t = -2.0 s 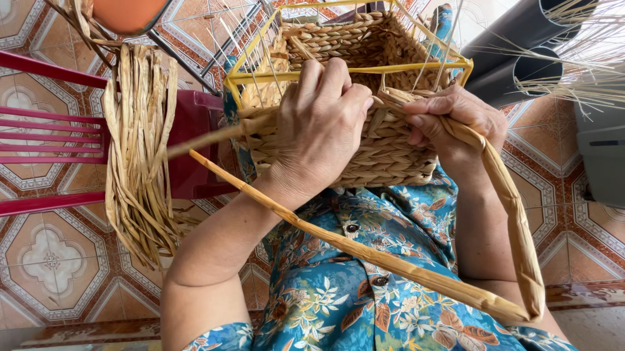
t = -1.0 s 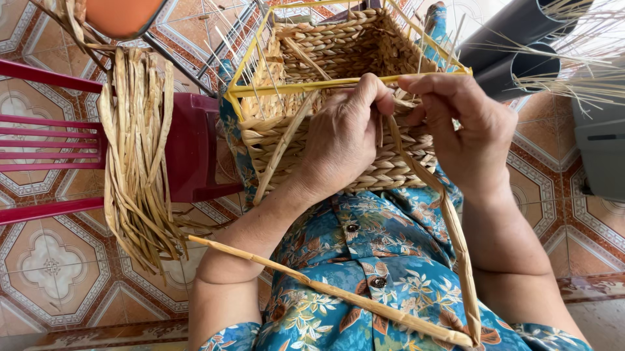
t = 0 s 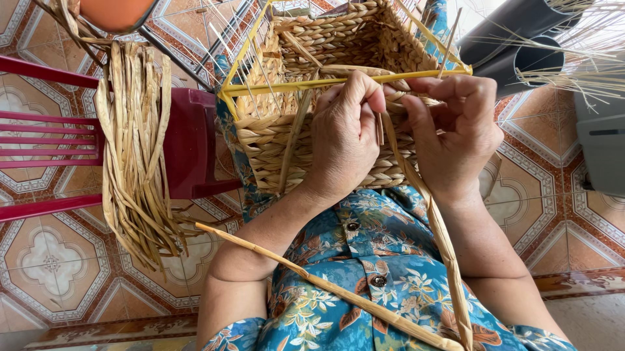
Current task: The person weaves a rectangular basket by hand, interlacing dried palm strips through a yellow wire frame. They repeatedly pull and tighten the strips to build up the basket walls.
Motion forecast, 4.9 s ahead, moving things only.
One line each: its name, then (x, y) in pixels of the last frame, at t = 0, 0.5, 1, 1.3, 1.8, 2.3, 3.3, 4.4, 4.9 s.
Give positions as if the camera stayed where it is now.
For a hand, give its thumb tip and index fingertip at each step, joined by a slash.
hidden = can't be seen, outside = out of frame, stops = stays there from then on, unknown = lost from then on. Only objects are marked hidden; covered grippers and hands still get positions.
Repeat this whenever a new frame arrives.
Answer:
long dried palm strip: (461, 317) (454, 317) (453, 319) (455, 314) (449, 316) (439, 310) (438, 316) (579, 119) (579, 182)
shorter dried palm strip: (327, 71) (356, 50) (393, 81) (401, 87) (406, 89) (406, 80) (413, 97) (474, 99) (583, 130)
left hand: (367, 104)/(376, 104) (366, 104)/(372, 91) (374, 104)/(380, 86) (372, 104)/(378, 87) (374, 107)/(376, 90) (367, 100)/(373, 83) (353, 111)/(369, 101) (404, 86)/(397, 87) (401, 109)/(416, 95)
right hand: (413, 93)/(441, 94) (409, 100)/(431, 93) (425, 100)/(443, 95) (430, 97)/(436, 100) (430, 105)/(437, 105) (420, 92)/(434, 92) (451, 134)/(460, 113) (506, 116)/(514, 82) (430, 126)/(430, 103)

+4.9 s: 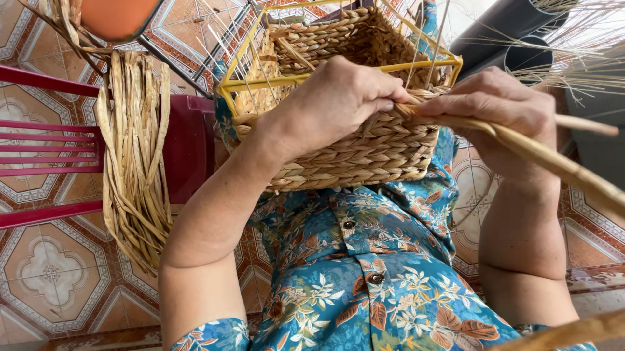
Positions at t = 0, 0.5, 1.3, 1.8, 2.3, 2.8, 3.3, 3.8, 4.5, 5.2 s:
long dried palm strip: (571, 173) (549, 21) (587, 23) (604, 146) (596, 75) (602, 86) (518, 129) (508, 136) (518, 63) (340, 176)
shorter dried palm strip: (576, 123) (553, 172) (474, 149) (471, 143) (624, 135) (538, 103) (482, 82) (528, 67) (478, 129) (478, 129)
left hand: (397, 107)/(411, 93) (389, 87)/(392, 78) (400, 90)/(405, 80) (407, 88)/(416, 78) (422, 109)/(426, 102) (421, 79)/(420, 71) (454, 92)/(452, 78) (400, 99)/(397, 75) (426, 118)/(442, 98) (434, 133)/(433, 87)
right hand: (426, 123)/(425, 100) (423, 86)/(419, 61) (418, 101)/(449, 69) (457, 92)/(483, 86) (472, 90)/(473, 90) (441, 79)/(438, 66) (491, 101)/(505, 78) (488, 108)/(514, 83) (534, 52)/(527, 43) (451, 81)/(462, 67)

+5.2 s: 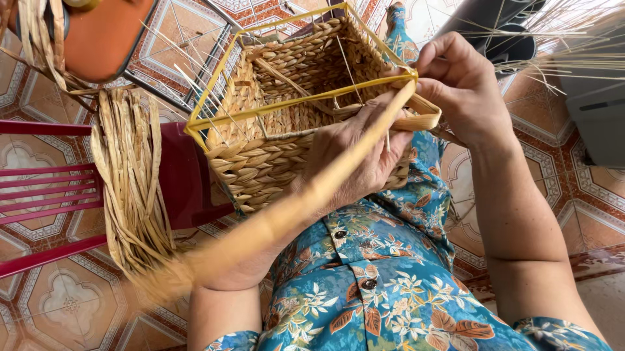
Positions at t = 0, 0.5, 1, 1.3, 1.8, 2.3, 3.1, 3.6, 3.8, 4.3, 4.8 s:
woven basket with yellow wire frame: (303, 115) (307, 113) (314, 120) (321, 115) (320, 117) (314, 121) (315, 122) (308, 121) (302, 122) (310, 122) (311, 122)
long dried palm strip: (317, 190) (330, 73) (458, 76) (512, 61) (481, 60) stops
left hand: (405, 138)/(396, 93) (405, 111)/(397, 101) (332, 125)/(326, 84) (354, 93)/(350, 97) (334, 129)/(336, 116) (329, 140)/(330, 119) (326, 131)/(326, 119) (326, 128)/(322, 123) (332, 117)/(331, 127) (321, 125)/(336, 127) (325, 133)/(337, 131)
right hand: (418, 83)/(426, 67) (466, 55)/(453, 55) (526, 56)/(507, 60) (584, 35)/(567, 40) (535, 109)/(537, 103) (365, 132)/(358, 131) (353, 138)/(357, 132) (342, 131)/(351, 126) (339, 130)/(344, 119) (337, 133)/(344, 132) (353, 162)/(332, 136)

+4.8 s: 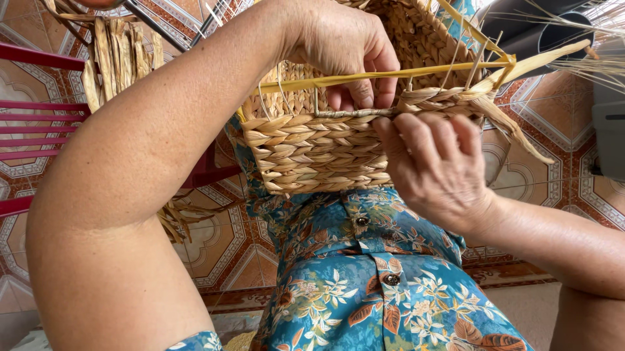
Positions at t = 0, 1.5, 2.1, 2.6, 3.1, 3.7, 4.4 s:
woven basket with yellow wire frame: (363, 98) (366, 98) (367, 99) (369, 100) (367, 100) (373, 96) (368, 82)
long dried palm strip: (547, 58) (547, 58) (547, 58) (547, 58) (547, 58) (547, 58) (506, 81)
left hand: (371, 112)/(383, 113) (368, 119)/(365, 113) (373, 124)/(381, 118) (370, 125)/(377, 119) (361, 113)/(364, 112) (381, 18)/(385, 28) (469, 84)/(488, 70)
right hand: (394, 150)/(381, 117) (396, 148)/(380, 128) (392, 144)/(380, 125) (381, 152)/(380, 119) (433, 131)/(428, 127) (597, 107)/(589, 97) (503, 83)/(523, 79)

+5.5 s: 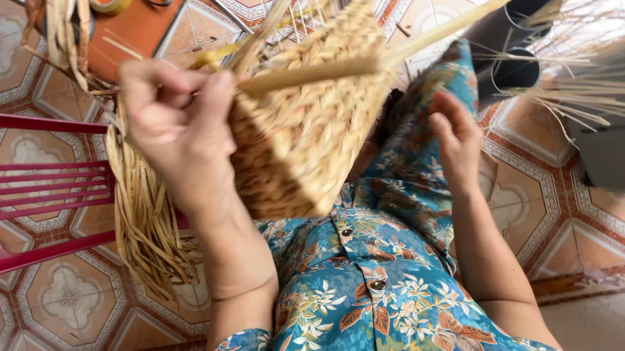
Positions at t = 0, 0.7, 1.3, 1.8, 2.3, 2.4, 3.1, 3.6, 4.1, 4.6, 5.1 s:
woven basket with yellow wire frame: (303, 117) (339, 112) (341, 111) (343, 107) (340, 106) (340, 108) (336, 107) (340, 106) (344, 104) (336, 109) (343, 106)
long dried palm strip: (381, 62) (319, 192) (319, 183) (323, 178) (318, 174) (309, 174) (281, 67) (306, 74) (311, 85) (365, 106) (328, 98)
shorter dried palm strip: (259, 39) (272, 101) (272, 79) (254, 115) (279, 112) (278, 111) (262, 110) (250, 116) (304, 116) (297, 121) (291, 108)
left hand: (227, 75)/(192, 86) (223, 132)/(221, 121) (236, 121)/(231, 117) (243, 103)/(247, 104) (236, 99)/(245, 99) (235, 100)/(244, 101) (240, 105)/(236, 103) (250, 96)/(250, 96) (258, 102)/(261, 97) (242, 108)/(238, 98) (266, 110)/(267, 104)
right hand: (435, 112)/(440, 91) (436, 101)/(435, 98) (269, 120)/(258, 109) (253, 120)/(246, 101) (289, 120)/(296, 110) (284, 160)/(286, 138) (253, 106)/(257, 100) (246, 125)/(242, 120) (317, 94)/(325, 78) (374, 111)/(382, 104) (297, 102)/(295, 96)

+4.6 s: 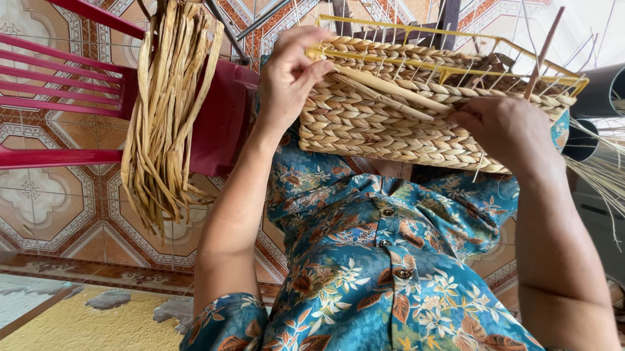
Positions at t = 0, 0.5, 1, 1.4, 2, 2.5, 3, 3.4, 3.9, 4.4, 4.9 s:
long dried palm strip: (439, 108) (427, 87) (479, 127) (417, 104) (460, 141) (432, 24) (430, 38) (432, 91) (449, 110) (530, 131) (448, 76)
shorter dried palm strip: (383, 98) (383, 83) (370, 53) (391, 80) (405, 93) (394, 88) (367, 84) (381, 103) (389, 107) (406, 86) (396, 79)
left hand: (330, 62)/(331, 50) (349, 74)/(352, 68) (350, 65)/(349, 61) (362, 74)/(369, 69) (366, 66)/(362, 62) (367, 68)/(363, 65) (369, 66)/(368, 65) (377, 78)/(384, 74) (364, 62)/(365, 45) (390, 84)/(392, 77) (392, 68)/(391, 69)
right hand: (453, 117)/(460, 113) (407, 79)/(407, 72) (350, 76)/(354, 73) (413, 88)/(427, 83) (510, 176)/(508, 158) (417, 105)/(423, 67) (369, 88)/(375, 75) (442, 102)/(452, 93) (494, 118)/(507, 106) (419, 82)/(418, 72) (392, 92)/(401, 82)

